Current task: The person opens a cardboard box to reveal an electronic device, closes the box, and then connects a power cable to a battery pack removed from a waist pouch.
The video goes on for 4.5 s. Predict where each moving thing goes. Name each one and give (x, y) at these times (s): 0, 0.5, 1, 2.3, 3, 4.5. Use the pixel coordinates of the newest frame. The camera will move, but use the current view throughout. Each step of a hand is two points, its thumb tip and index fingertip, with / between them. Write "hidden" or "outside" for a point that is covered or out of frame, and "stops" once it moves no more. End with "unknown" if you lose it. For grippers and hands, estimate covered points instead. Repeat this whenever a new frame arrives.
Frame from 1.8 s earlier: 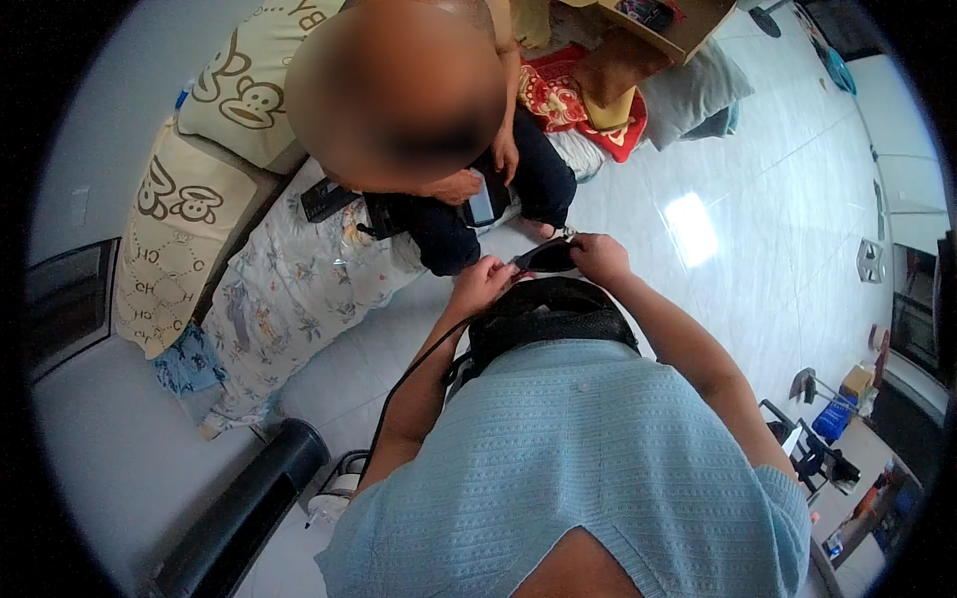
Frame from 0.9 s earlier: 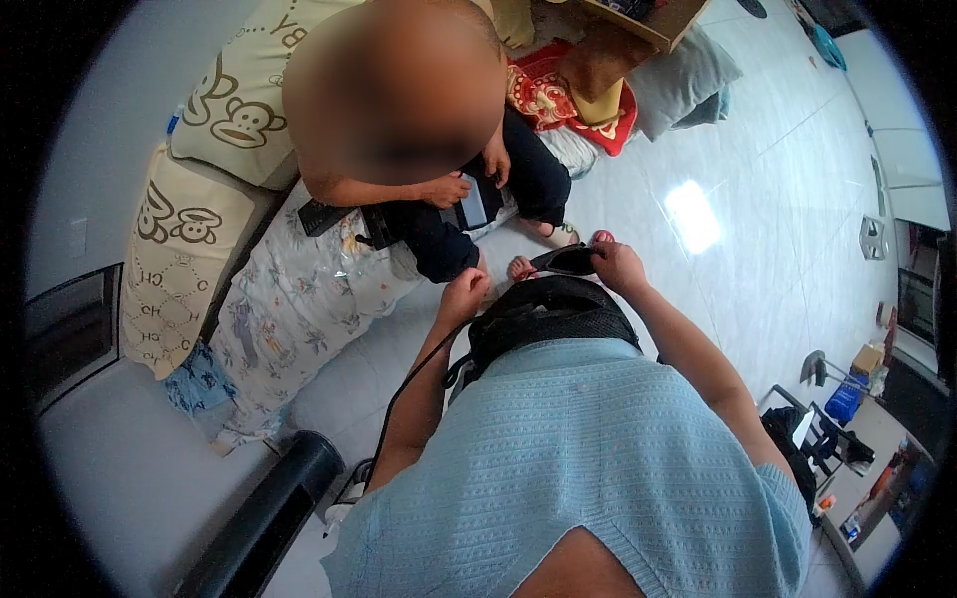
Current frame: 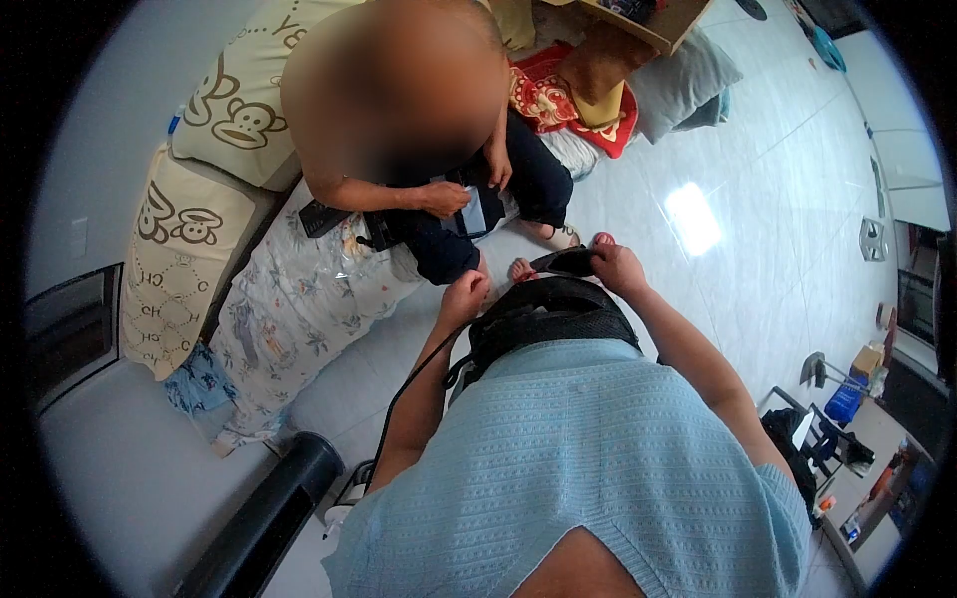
small black fabric pouch: (564, 262) (563, 252) (565, 255) (583, 242) (532, 251) (595, 262)
black power cable: (417, 368) (417, 368) (417, 368) (417, 368) (417, 368) (532, 475)
left hand: (486, 280)/(484, 282) (492, 291)/(488, 290) (490, 295)/(488, 295) (490, 340)/(478, 307) (471, 331)/(468, 323) (572, 372)/(556, 342)
right hand: (594, 258)/(592, 254) (592, 250)/(591, 258) (594, 252)/(593, 262) (605, 264)/(595, 267) (561, 259)/(564, 264) (616, 282)/(611, 282)

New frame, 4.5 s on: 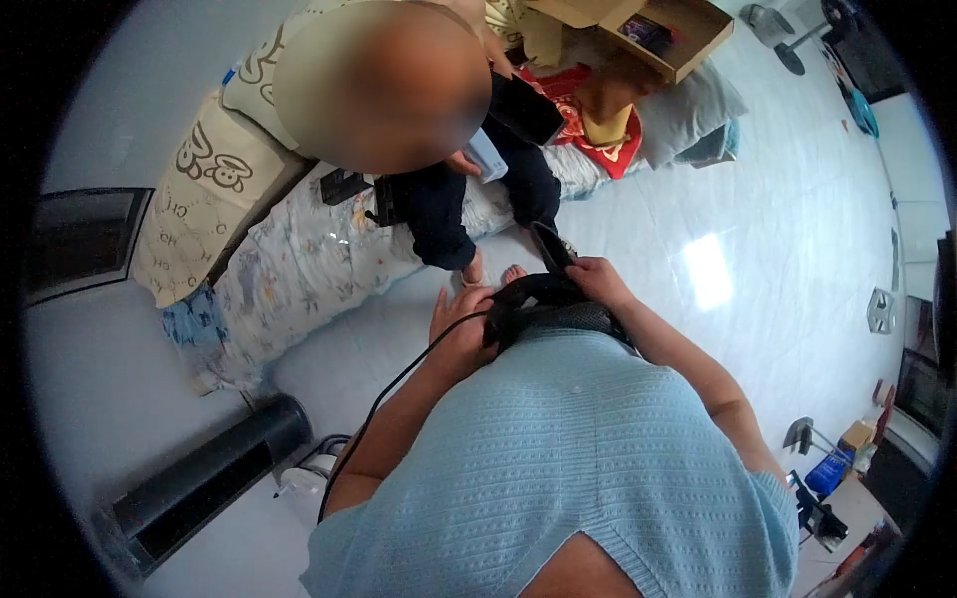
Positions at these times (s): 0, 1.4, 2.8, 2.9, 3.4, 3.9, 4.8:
small black fabric pouch: (552, 248) (542, 258) hidden hidden hidden (534, 161) (592, 169)
black rectangular battery pack: hidden (480, 322) (520, 183) (513, 154) (513, 143) (555, 149) (605, 203)
black power cable: (404, 374) (374, 330) (437, 301) (419, 282) (353, 180) (385, 186) (426, 280)
left hand: (502, 337)/(494, 306) (460, 353)/(450, 306) (524, 241)/(537, 258) (526, 234)/(531, 249) (485, 209)/(493, 215) (492, 240)/(492, 227) (570, 268)/(562, 251)
right hand: (569, 269)/(567, 271) (564, 279)/(563, 278) (542, 174)/(504, 184) (533, 146)/(498, 153) (524, 133)/(500, 138) (564, 144)/(548, 145) (609, 217)/(597, 191)

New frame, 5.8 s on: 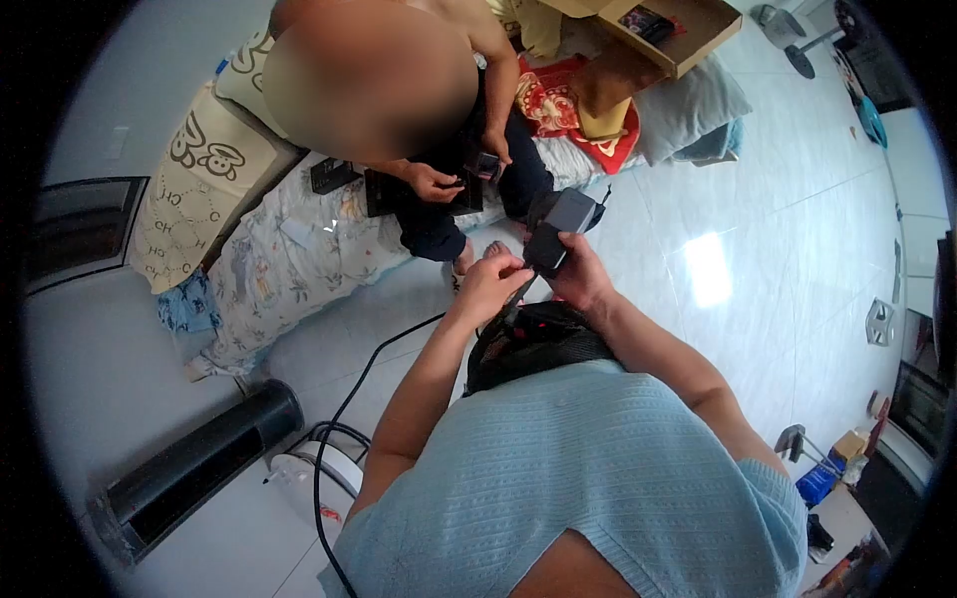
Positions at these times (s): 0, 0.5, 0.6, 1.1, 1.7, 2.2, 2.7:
small black fabric pouch: (533, 208) (511, 203) (508, 202) (509, 202) (527, 204) stops
black rectangular battery pack: (565, 223) (546, 216) (545, 215) (543, 217) (550, 222) (552, 224) (553, 230)
black power cable: (392, 339) (379, 333) (378, 330) (370, 329) (373, 338) (379, 341) (379, 346)
left hand: (527, 273)/(522, 271) (518, 256)/(518, 266) (518, 256)/(521, 264) (512, 254)/(517, 261) (511, 243)/(521, 259) (525, 260)/(525, 267) (524, 266)/(526, 273)

